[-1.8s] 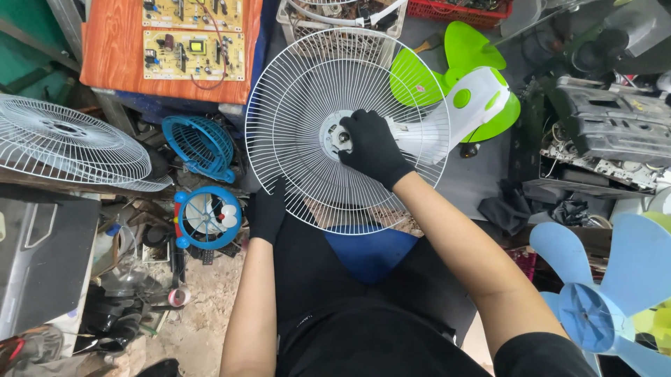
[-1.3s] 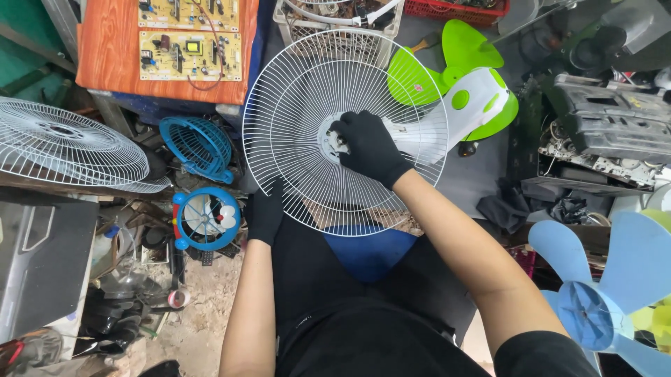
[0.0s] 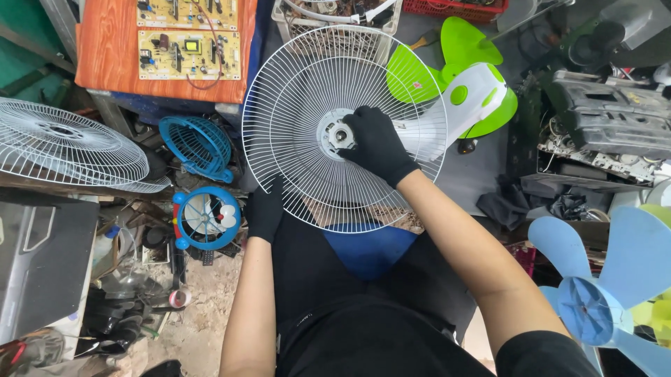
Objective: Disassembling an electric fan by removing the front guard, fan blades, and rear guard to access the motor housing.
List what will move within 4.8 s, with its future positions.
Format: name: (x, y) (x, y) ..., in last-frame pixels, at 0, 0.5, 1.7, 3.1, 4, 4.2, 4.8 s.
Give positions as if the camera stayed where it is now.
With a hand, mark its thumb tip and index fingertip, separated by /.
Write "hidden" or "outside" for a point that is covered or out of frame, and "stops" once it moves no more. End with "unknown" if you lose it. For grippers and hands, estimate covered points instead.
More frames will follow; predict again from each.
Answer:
right hand: (341, 152)/(343, 119) (352, 143)/(341, 117) (344, 156)/(342, 119) (351, 147)/(343, 118) (345, 157)/(343, 120) (357, 141)/(343, 118) (345, 155)/(346, 117)

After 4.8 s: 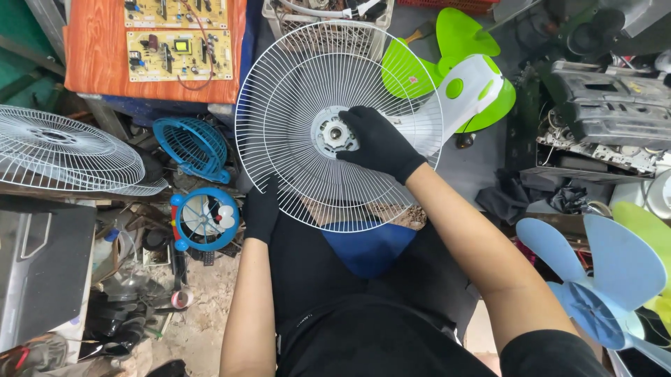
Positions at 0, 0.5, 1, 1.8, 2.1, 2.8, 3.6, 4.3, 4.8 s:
white plastic lock nut: (335, 133) (336, 135) (335, 136) (465, 78) (551, 68) hidden hidden hidden hidden
white and green fan body with motor: (423, 125) (423, 125) (423, 125) (423, 125) (423, 125) (423, 125) (423, 125) (405, 129) (407, 128)
left hand: (280, 184)/(275, 185) (277, 177)/(273, 184) (278, 179)/(272, 186) (274, 179)/(272, 175) (277, 176)/(266, 167) (272, 185)/(272, 171) (271, 164)/(274, 165) (279, 187)/(266, 169) (286, 180)/(277, 166)
right hand: (340, 153)/(340, 114) (349, 148)/(338, 116) (332, 152)/(329, 119) (445, 87)/(465, 62) (553, 66)/(556, 53) (522, 79)/(525, 71) (421, 88)/(420, 71) (432, 107)/(431, 91) (433, 110)/(435, 95)

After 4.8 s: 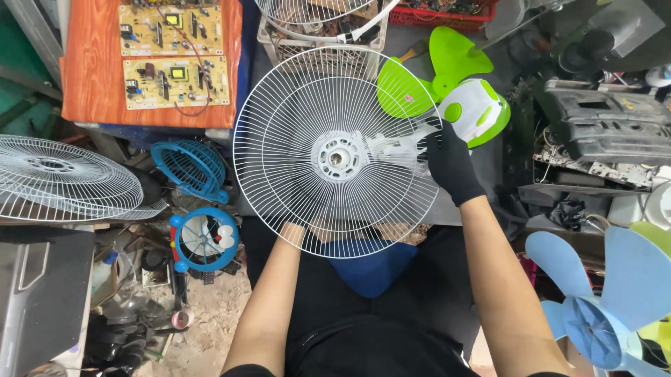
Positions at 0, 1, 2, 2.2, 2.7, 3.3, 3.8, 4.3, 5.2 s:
white wire rear fan guard: (338, 152) (333, 151) outside outside outside outside outside (360, 25) (360, 25)
white and green fan body with motor: (405, 150) (404, 151) (398, 156) (398, 159) (400, 163) (399, 161) (400, 162) (398, 155) (378, 143)
left hand: (286, 203)/(276, 188) (263, 215)/(274, 206) (357, 177)/(336, 149) (357, 184)/(336, 150) (357, 184)/(338, 152) (360, 185)/(340, 155) (365, 184)/(348, 153) (376, 190)/(354, 153) (369, 190)/(323, 119)
right hand: (430, 135)/(432, 120) (433, 125)/(435, 105) outside outside outside (367, 23)/outside (347, 34)/outside (426, 91)/(454, 57) (403, 117)/(412, 111)

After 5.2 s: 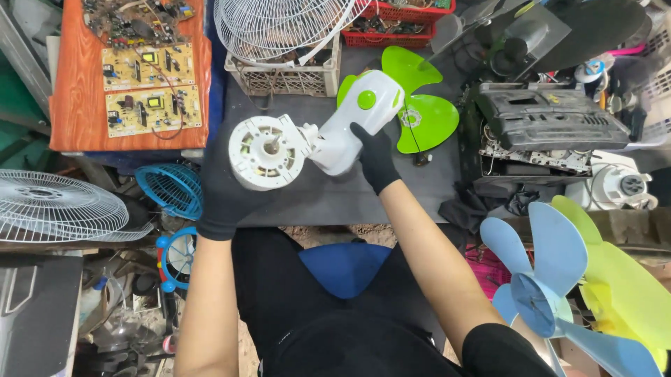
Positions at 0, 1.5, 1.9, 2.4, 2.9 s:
white and green fan body with motor: (329, 142) (333, 185) (334, 188) (336, 164) (326, 159)
left hand: (300, 172)/(247, 111) (292, 182)/(252, 127) (290, 182)/(254, 137) (320, 175)/(296, 120) (305, 173)/(291, 121)
right hand: (348, 118)/(361, 113) (356, 180)/(361, 185) (363, 181)/(368, 185) (343, 174)/(345, 182) (328, 168)/(333, 190)

